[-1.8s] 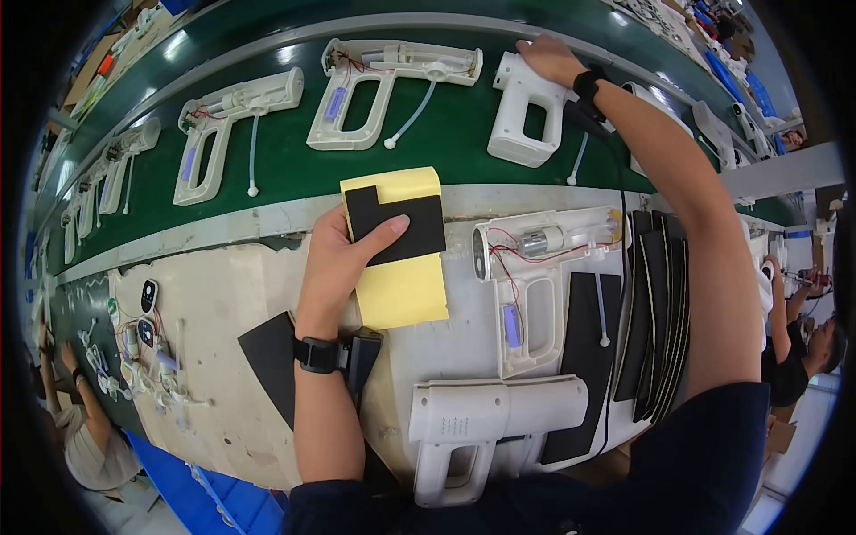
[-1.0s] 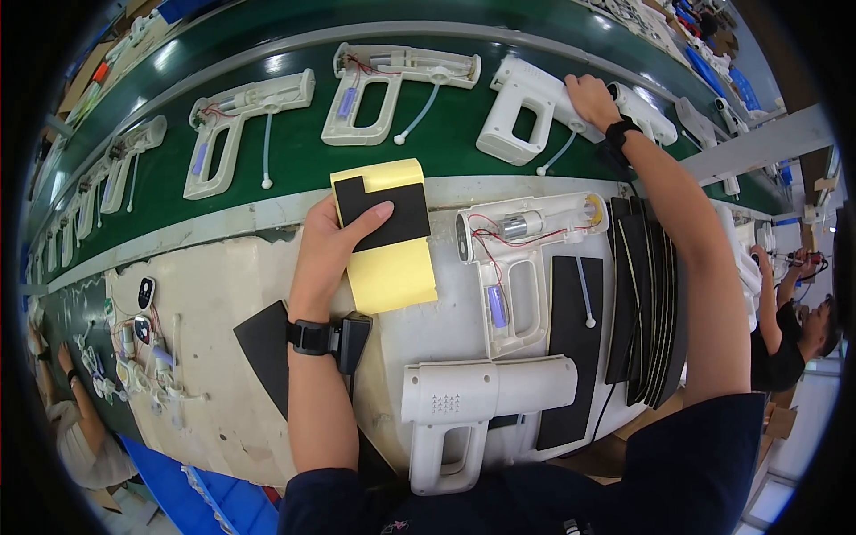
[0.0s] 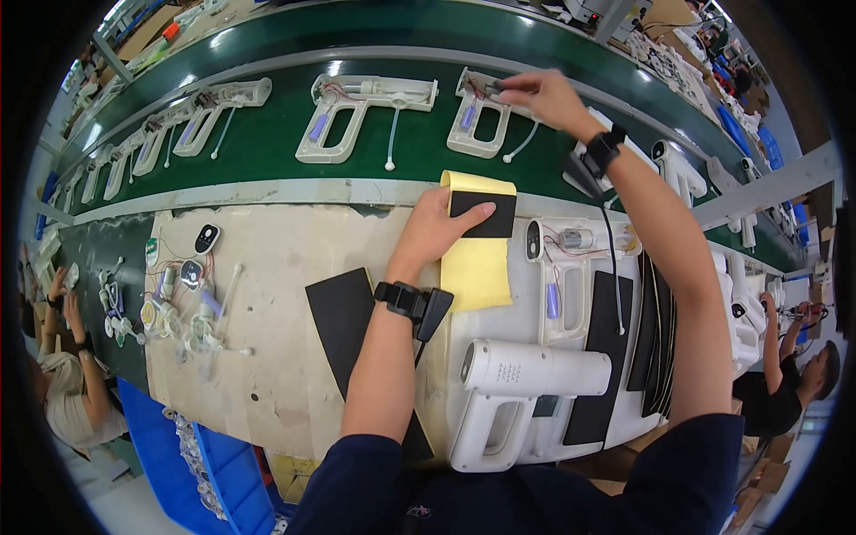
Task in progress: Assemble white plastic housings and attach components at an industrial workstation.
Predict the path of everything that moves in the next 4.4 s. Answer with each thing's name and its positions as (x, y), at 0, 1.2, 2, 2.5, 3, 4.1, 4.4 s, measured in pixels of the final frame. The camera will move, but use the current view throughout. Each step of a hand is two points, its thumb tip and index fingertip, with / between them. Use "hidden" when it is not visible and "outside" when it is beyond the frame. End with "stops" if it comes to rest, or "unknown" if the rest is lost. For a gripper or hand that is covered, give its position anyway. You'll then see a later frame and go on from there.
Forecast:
yellow backing sheet with black foam pads: (477, 241) (471, 235) (473, 229) (468, 230) (414, 169) (353, 287) (377, 286)
bunch of white housing covers: hidden hidden hidden hidden (648, 433) (640, 436) (645, 454)
small black foam pad: (496, 87) (514, 91) hidden hidden hidden hidden hidden
small black foam pad: hidden (487, 197) (515, 113) hidden hidden hidden hidden
left hand: (492, 206)/(481, 203) (463, 195)/(468, 191) (471, 193)/(467, 190) (461, 194)/(452, 185) (413, 141)/(416, 144) (354, 247)/(348, 232) (380, 246)/(374, 225)
right hand: (502, 103)/(502, 91) (493, 200)/(472, 187) (521, 118)/(510, 105) (606, 128)/(590, 102) outside (613, 452)/(612, 440) (644, 463)/(642, 450)

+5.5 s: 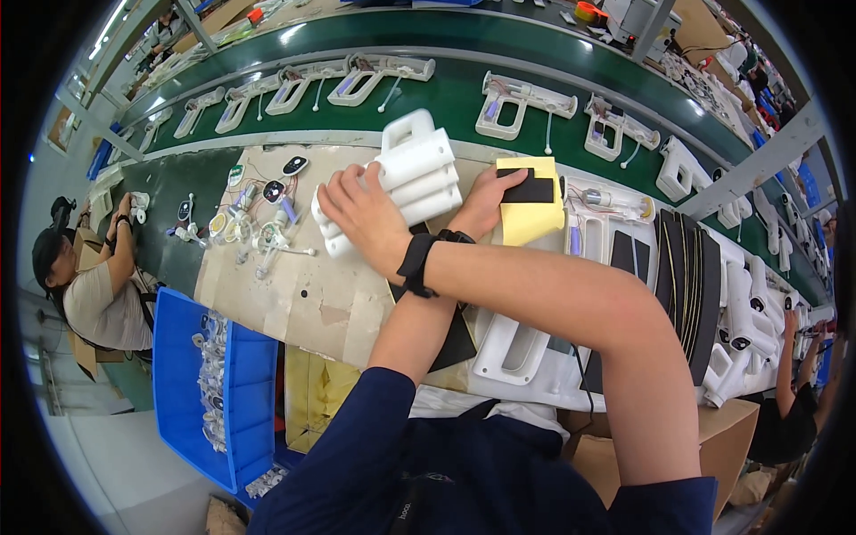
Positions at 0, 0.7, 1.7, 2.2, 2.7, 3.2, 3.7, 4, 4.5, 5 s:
yellow backing sheet with black foam pads: (531, 199) (524, 159) (526, 201) (523, 206) (520, 205) (520, 208) (523, 203) (526, 204) (514, 205) (512, 199)
bunch of white housing covers: (399, 185) (386, 224) hidden hidden hidden hidden hidden hidden hidden hidden
white housing cover: hidden hidden (641, 132) (635, 139) (635, 143) (640, 147) (642, 152) (645, 149) (628, 125) (628, 125)
small black foam pad: hidden hidden hidden hidden hidden hidden hidden hidden (509, 153) (602, 91)
left hand: (526, 170)/(529, 168) (511, 176)/(509, 165) (523, 175)/(523, 167) (519, 178)/(519, 173) (513, 178)/(514, 171) (513, 180)/(515, 173) (513, 173)/(513, 168) (521, 173)/(522, 174) (504, 159)/(510, 176) (515, 166)/(508, 171)
right hand: (352, 214)/(330, 184) (396, 220)/(373, 211) (674, 135)/(654, 105) (664, 145)/(647, 118) (647, 122)/(648, 123) (647, 122)/(656, 124) (642, 115)/(640, 113) (636, 101)/(640, 98) (521, 172)/(513, 164) (597, 97)/(597, 89)

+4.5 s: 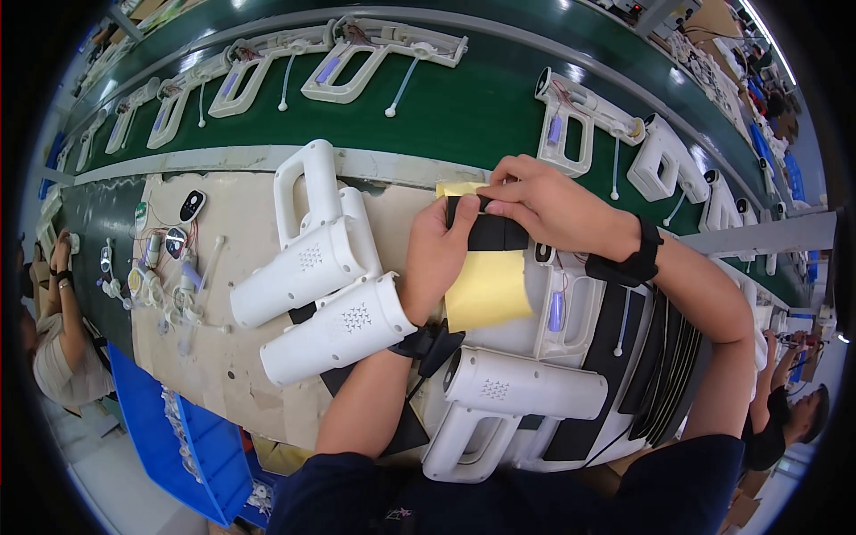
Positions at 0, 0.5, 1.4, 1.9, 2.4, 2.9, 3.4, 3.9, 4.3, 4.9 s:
yellow backing sheet with black foam pads: (484, 261) (482, 251) (475, 247) (480, 243) (490, 238) (485, 272) (485, 244) (478, 242) stops
white housing cover: (301, 254) (301, 254) (301, 254) (301, 254) (301, 254) (308, 255) (692, 151) (660, 149) (674, 155) (674, 155)
small black foam pad: (481, 203) (615, 83) (616, 104) (616, 104) hidden hidden hidden hidden hidden hidden
small black foam pad: hidden hidden (493, 152) (593, 145) (606, 147) (613, 154) (621, 160) hidden hidden hidden
left hand: (473, 193)/(480, 211) (488, 204)/(477, 204) (494, 224)/(483, 217) (491, 210)/(480, 208) (504, 209)/(491, 196) (482, 221)/(468, 197) (497, 209)/(485, 202) (489, 209)/(476, 203) (487, 211)/(473, 203) (479, 205)/(467, 195)
right hand: (498, 214)/(486, 198) (607, 90)/(606, 78) (504, 171)/(485, 149) (614, 148)/(589, 140) (611, 144)/(603, 141) (334, 199)/(334, 198) (644, 151)/(666, 157) (613, 146)/(637, 155) (665, 98)/(667, 111) (656, 97)/(655, 94)

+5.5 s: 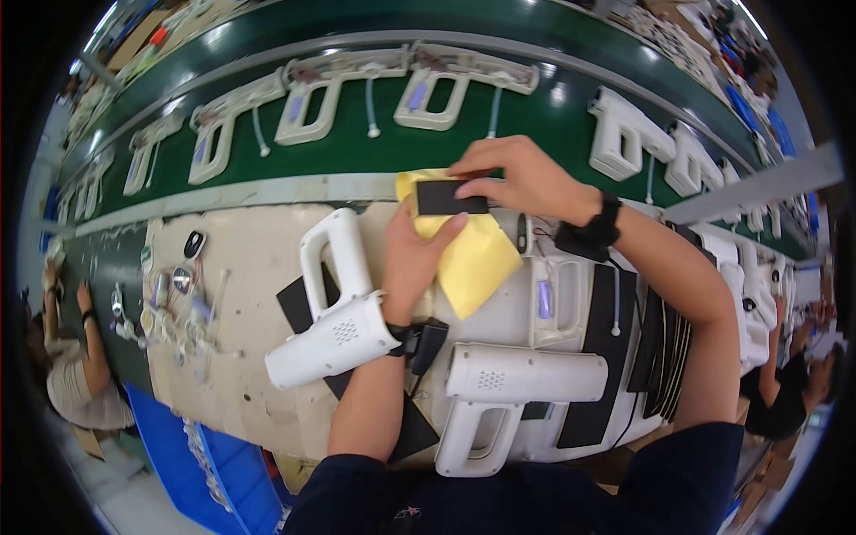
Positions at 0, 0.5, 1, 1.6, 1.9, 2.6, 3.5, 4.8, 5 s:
yellow backing sheet with black foam pads: (463, 241) (446, 232) (442, 228) (443, 227) (424, 201) (445, 229) (448, 233) (444, 231) (440, 234)
white housing cover: (334, 321) (334, 321) (334, 321) (334, 321) (330, 333) (468, 51) (520, 83) (542, 95) (541, 94)
small black foam pad: hidden (425, 174) (479, 54) (480, 57) (480, 59) hidden hidden hidden hidden
left hand: (463, 215)/(445, 197) (435, 209)/(424, 193) (428, 205)/(420, 196) (427, 203)/(417, 194) (428, 220)/(413, 206) (426, 205)/(419, 191) (429, 205)/(418, 191) (426, 207)/(412, 192) (425, 209)/(410, 195)
right hand: (471, 193)/(454, 173) (448, 179)/(439, 173) (480, 63)/(479, 47) (437, 107)/(414, 88) (374, 315)/(346, 317) (447, 86)/(473, 70) (547, 83)/(541, 56) (570, 92)/(556, 61) (571, 73)/(560, 66)

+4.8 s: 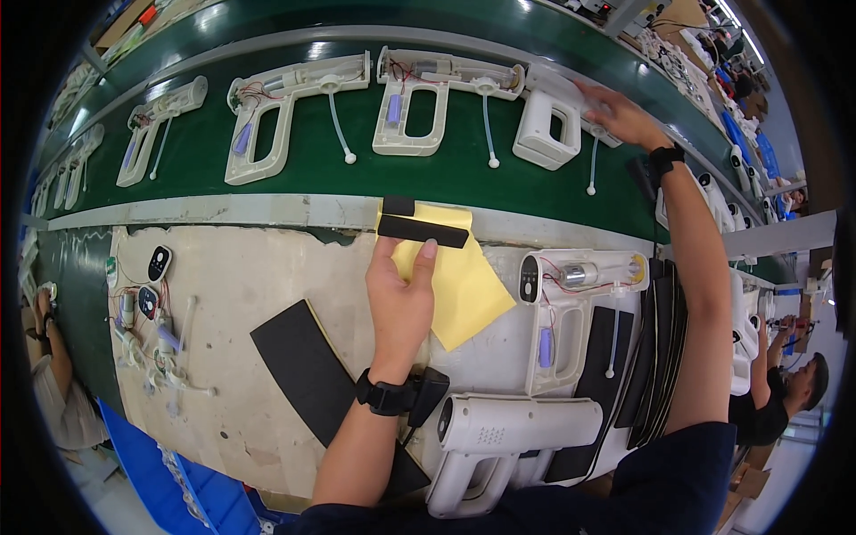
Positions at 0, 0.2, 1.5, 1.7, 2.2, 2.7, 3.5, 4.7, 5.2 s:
yellow backing sheet with black foam pads: (448, 267) (443, 270) (410, 190) (376, 175) (302, 222) (332, 267) (477, 262) (488, 278) (485, 275)
white housing cover: (554, 114) (553, 113) (629, 168) stops
bunch of white housing covers: hidden hidden (637, 513) (637, 513) (639, 499) (633, 488) (775, 381) (272, 350) (272, 350)
small black foam pad: hidden hidden hidden hidden hidden hidden hidden (495, 238) (559, 79)
left hand: (431, 241)/(414, 219) (429, 242)/(410, 223) (384, 188)/(392, 156) (360, 165)/(365, 133) (264, 214)/(289, 171) (298, 261)/(323, 216) (459, 228)/(455, 224) (466, 215)/(476, 220) (455, 213)/(469, 228)
right hand: (586, 115)/(574, 80) (589, 95)/(577, 85) unknown

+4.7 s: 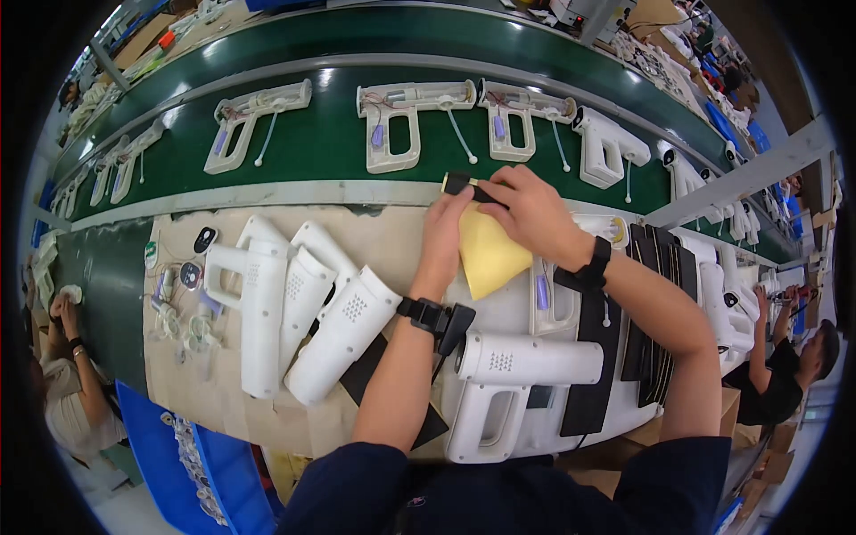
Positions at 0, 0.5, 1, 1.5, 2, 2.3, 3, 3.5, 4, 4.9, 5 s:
yellow backing sheet with black foam pads: (488, 241) (485, 235) (483, 233) (487, 235) (484, 231) (489, 234) (505, 262) (472, 209) (464, 197) stops
white housing cover: (257, 301) (257, 301) (257, 301) (257, 301) (257, 301) (257, 301) (344, 232) (447, 169) (587, 119) (579, 134) (582, 134)
small black foam pad: (487, 191) (534, 85) (529, 92) (529, 92) (529, 92) (529, 92) (529, 92) (529, 92) hidden hidden hidden
small black foam pad: hidden (455, 178) (455, 180) (533, 117) (532, 129) (540, 131) (559, 135) (559, 135) (559, 135) hidden hidden
left hand: (467, 191)/(475, 196) (458, 187)/(470, 202) (468, 193)/(467, 200) (486, 208)/(476, 208) (482, 200)/(472, 205) (486, 203)/(470, 200) (434, 202)/(466, 181) (421, 187)/(452, 168) (419, 190)/(433, 176) (413, 194)/(424, 183) (416, 192)/(427, 179)
right hand: (493, 211)/(488, 190) (527, 96)/(526, 80) (490, 147)/(481, 135) (535, 133)/(523, 119) (552, 139)/(523, 129) (508, 116)/(472, 105) (427, 236)/(354, 232) (487, 208)/(493, 147) (610, 121)/(594, 89) (604, 128)/(584, 100) (604, 133)/(587, 101)

